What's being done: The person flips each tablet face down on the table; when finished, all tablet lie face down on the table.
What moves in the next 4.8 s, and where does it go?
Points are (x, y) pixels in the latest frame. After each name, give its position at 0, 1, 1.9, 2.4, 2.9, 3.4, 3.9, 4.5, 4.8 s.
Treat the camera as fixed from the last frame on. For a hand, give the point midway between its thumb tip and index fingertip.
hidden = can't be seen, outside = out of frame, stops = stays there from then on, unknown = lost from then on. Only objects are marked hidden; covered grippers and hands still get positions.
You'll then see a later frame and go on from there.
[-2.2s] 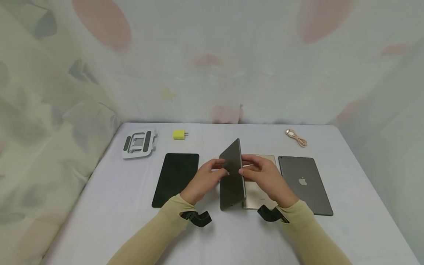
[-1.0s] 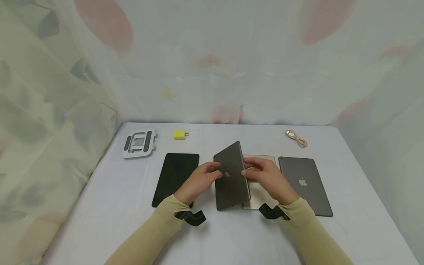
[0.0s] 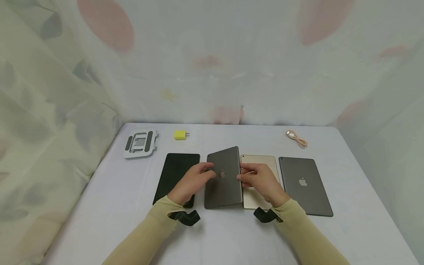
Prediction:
left hand: (209, 169) (204, 169) (202, 169) (177, 171) (160, 175) (161, 173) (158, 171) (152, 165) (153, 165)
right hand: (234, 171) (234, 173) (234, 175) (222, 170) (191, 169) (184, 173) stops

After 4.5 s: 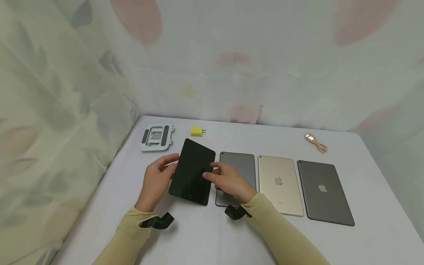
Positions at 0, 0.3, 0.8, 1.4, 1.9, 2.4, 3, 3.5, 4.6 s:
left hand: (172, 160) (172, 160) (174, 160) (176, 158) (179, 158) (181, 159) (185, 162) stops
right hand: (202, 170) (202, 170) (201, 169) (199, 170) (198, 170) (196, 169) (194, 169) stops

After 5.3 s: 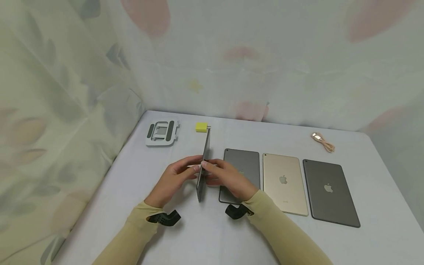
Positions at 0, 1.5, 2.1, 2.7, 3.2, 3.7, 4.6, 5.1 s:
dark gray tablet with black screen: (203, 165) (215, 170) (211, 171) (209, 170) (206, 170) (203, 170) (199, 171) (198, 171)
left hand: (195, 162) (196, 167) (194, 167) (191, 166) (187, 164) (183, 164) (179, 164) (179, 164)
right hand: (199, 163) (220, 167) (221, 168) (221, 169) (219, 168) (217, 170) (213, 171) (211, 173)

